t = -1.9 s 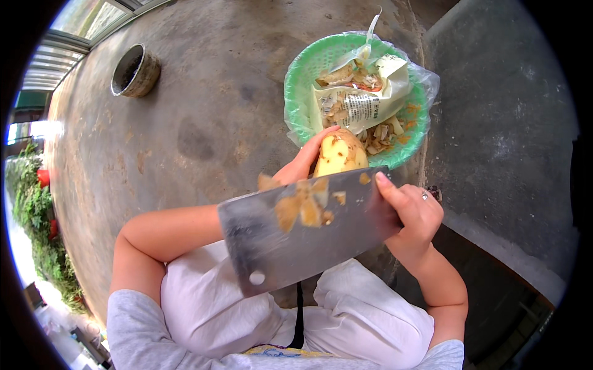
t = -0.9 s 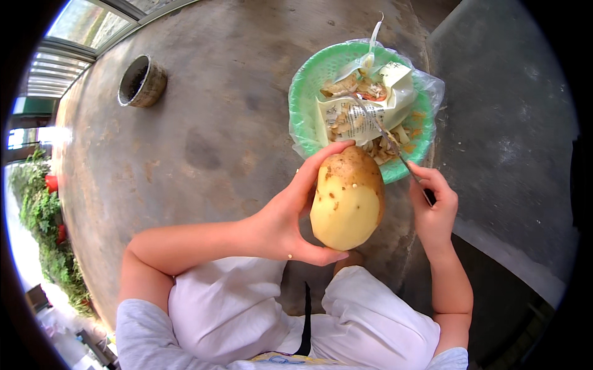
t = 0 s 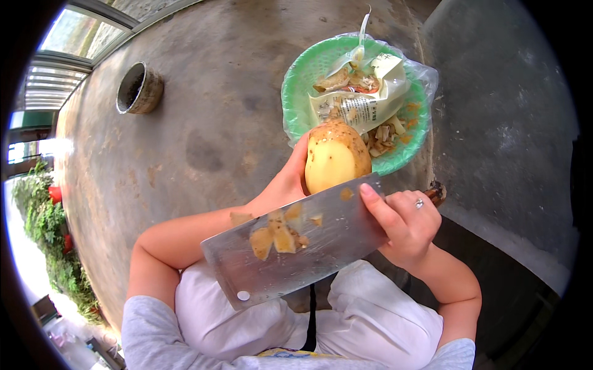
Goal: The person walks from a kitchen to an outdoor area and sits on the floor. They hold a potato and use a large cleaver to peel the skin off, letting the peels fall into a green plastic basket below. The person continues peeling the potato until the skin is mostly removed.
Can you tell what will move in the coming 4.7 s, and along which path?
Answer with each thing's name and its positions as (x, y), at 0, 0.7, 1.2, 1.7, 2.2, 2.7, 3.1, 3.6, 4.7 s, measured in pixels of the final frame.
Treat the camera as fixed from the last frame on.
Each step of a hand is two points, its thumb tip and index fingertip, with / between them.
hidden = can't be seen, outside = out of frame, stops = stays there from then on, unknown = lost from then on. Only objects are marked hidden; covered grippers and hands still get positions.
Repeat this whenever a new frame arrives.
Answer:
potato: (337, 162) (339, 168) (337, 159) (330, 146) (341, 183) (339, 161) (338, 156) (331, 150) (334, 171)
large cleaver with wooden handle: (296, 240) (299, 247) (320, 227) (335, 205) (378, 131) (303, 243) (315, 229) (327, 213) (311, 242)
left hand: (349, 202)/(333, 125) (351, 201)/(338, 133) (335, 188)/(330, 133) (330, 201)/(323, 138) (347, 230)/(340, 145) (347, 198)/(338, 134) (335, 195)/(331, 135) (315, 166)/(333, 139) (334, 220)/(332, 139)
right hand: (369, 209)/(362, 187) (369, 219)/(361, 194) (392, 187)/(387, 169) (398, 178)/(398, 162) (412, 174)/(413, 150) (372, 208)/(367, 187) (386, 193)/(383, 171) (394, 178)/(390, 162) (389, 198)/(383, 184)

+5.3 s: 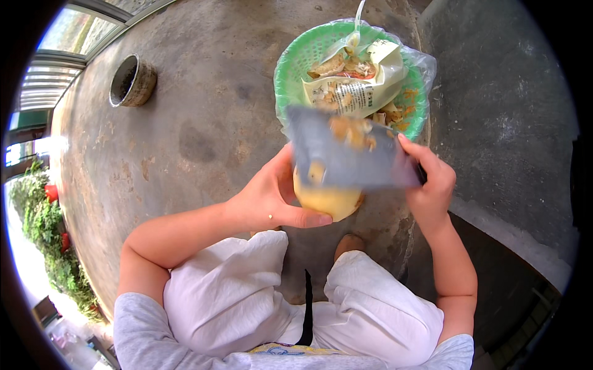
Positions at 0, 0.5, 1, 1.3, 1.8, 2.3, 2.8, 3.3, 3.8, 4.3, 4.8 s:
potato: (327, 198) (334, 154) (334, 147) (325, 134) (325, 130) (334, 143) (333, 147) (327, 144) (322, 138) (331, 159) (335, 166)
large cleaver with wooden handle: (350, 153) (308, 232) (323, 215) (332, 196) (314, 212) (300, 228) (297, 237) (303, 228) (319, 205) (438, 71) (413, 81)
left hand: (321, 220)/(328, 136) (327, 203)/(334, 128) (320, 190)/(325, 130) (320, 206)/(324, 135) (324, 171)/(321, 120) (323, 169)/(325, 115) (330, 185)/(322, 115) (325, 193)/(322, 115) (320, 181)/(321, 121) (335, 200)/(327, 123) (339, 211)/(331, 128)
right hand: (407, 163)/(402, 138) (388, 185)/(382, 164) (399, 171)/(394, 150) (404, 165)/(400, 143) (393, 179)/(390, 150) (384, 186)/(378, 161) (376, 191)/(374, 166) (381, 182)/(377, 163) (398, 164)/(395, 144) (398, 155)/(398, 168) (388, 153)/(396, 174)

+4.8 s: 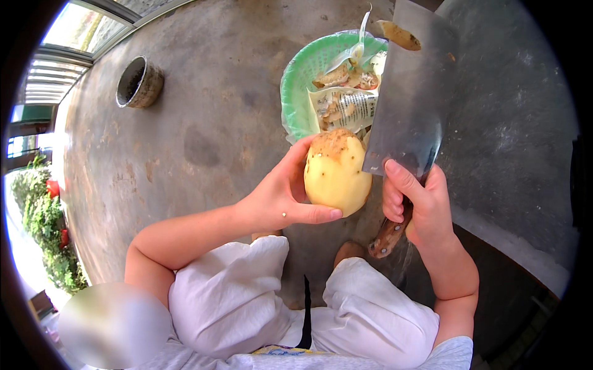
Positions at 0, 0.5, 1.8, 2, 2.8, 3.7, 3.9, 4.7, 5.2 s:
potato: (337, 173) (336, 171) (340, 167) (339, 168) (349, 181) (342, 173) (342, 172) (341, 180) (339, 182)
large cleaver with wooden handle: (413, 92) (408, 99) (416, 108) (404, 119) (432, 106) (402, 116) (410, 106) (412, 108) (413, 110)
left hand: (340, 216)/(334, 137) (341, 214)/(332, 136) (347, 212)/(329, 129) (345, 213)/(328, 130) (346, 224)/(351, 145) (341, 215)/(345, 132) (342, 217)/(346, 131) (340, 219)/(343, 145) (340, 218)/(342, 148)
right hand: (388, 162)/(395, 181) (385, 161)/(391, 182) (391, 167)/(390, 182) (387, 168)/(387, 185) (404, 164)/(399, 180) (390, 167)/(392, 186) (394, 164)/(397, 187) (391, 167)/(395, 192) (387, 172)/(392, 197)

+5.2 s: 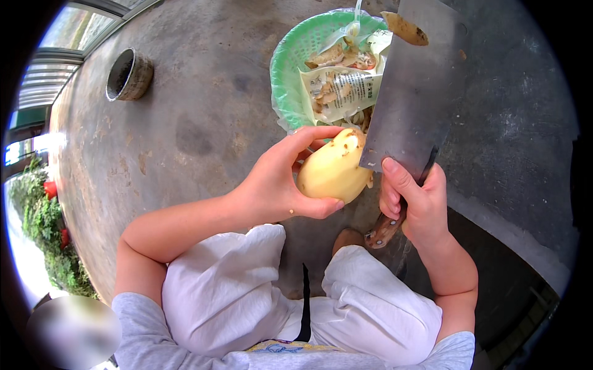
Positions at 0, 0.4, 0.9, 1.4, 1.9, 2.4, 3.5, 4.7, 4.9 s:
potato: (335, 168) (333, 170) (333, 167) (331, 156) (344, 167) (338, 168) (331, 144) (277, 62) (311, 66)
large cleaver with wooden handle: (416, 91) (413, 92) (402, 98) (394, 103) (455, 77) (429, 70) (428, 45) (215, 292) (181, 246)
left hand: (337, 208)/(339, 132) (337, 209)/(338, 136) (345, 201)/(340, 135) (339, 191)/(332, 121) (352, 206)/(345, 138) (344, 187)/(336, 141) (320, 143)/(340, 119) (240, 32)/(327, 54) (229, 46)/(339, 36)
right hand: (388, 159)/(394, 186) (386, 158)/(394, 186) (382, 155)/(385, 176) (384, 155)/(381, 172) (361, 172)/(390, 148) (370, 165)/(389, 144) (402, 135)/(409, 108) (388, 229)/(380, 222) (372, 230)/(366, 201)

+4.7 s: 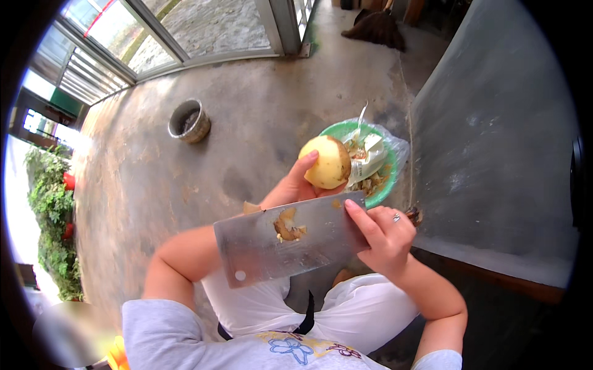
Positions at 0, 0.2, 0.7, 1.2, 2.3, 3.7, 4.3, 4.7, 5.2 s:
potato: (325, 162) (336, 165) (337, 186) (335, 182) (337, 179) (329, 183) (331, 206) (335, 171) (332, 183)
large cleaver with wooden handle: (292, 239) (287, 216) (280, 234) (285, 224) (301, 223) (291, 236) (329, 179) (310, 198) (290, 227)
left hand: (319, 153)/(342, 158) (313, 155)/(346, 154) (313, 174)/(345, 177) (310, 173)/(343, 173) (307, 174)/(339, 178) (319, 184)/(328, 180) (324, 180)/(330, 171) (319, 181)/(327, 178) (279, 194)/(289, 193)
right hand: (359, 221)/(350, 203) (352, 220)/(346, 195) (345, 224)/(337, 209) (349, 215)/(344, 197) (360, 216)/(357, 194) (354, 219)/(349, 198) (377, 203)/(376, 184) (369, 216)/(365, 188) (356, 214)/(351, 193)

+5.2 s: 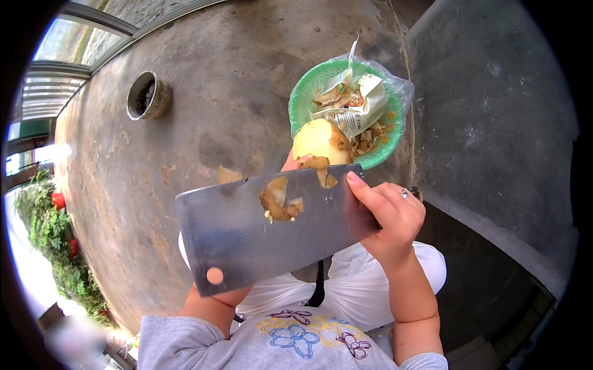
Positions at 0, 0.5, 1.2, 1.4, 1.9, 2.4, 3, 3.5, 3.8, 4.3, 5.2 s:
potato: (322, 145) (320, 133) (320, 177) (318, 139) (318, 154) (323, 132) (331, 145) (328, 134) (327, 159) (325, 139) (340, 122)
large cleaver with wooden handle: (275, 227) (291, 189) (318, 142) (278, 208) (311, 149) (282, 202) (284, 228) (301, 194) (350, 115) (287, 204) (318, 150)
left hand: (256, 173)/(269, 163) (301, 154)/(313, 146) (304, 146)/(312, 128) (297, 155)/(303, 137) (305, 164)/(304, 128) (311, 152)/(310, 123) (326, 165)/(326, 126) (316, 163)/(308, 134) (334, 180)/(323, 124) (316, 147)/(318, 123) (328, 167)/(325, 135)
right hand: (359, 193)/(351, 174) (364, 187)/(362, 160) (378, 177)/(375, 152) (358, 190)/(353, 164) (373, 172)/(373, 148) (365, 187)/(362, 162) (367, 192)/(361, 176) (379, 179)/(377, 157) (394, 164)/(397, 147) (367, 187)/(361, 164) (389, 180)/(387, 153)

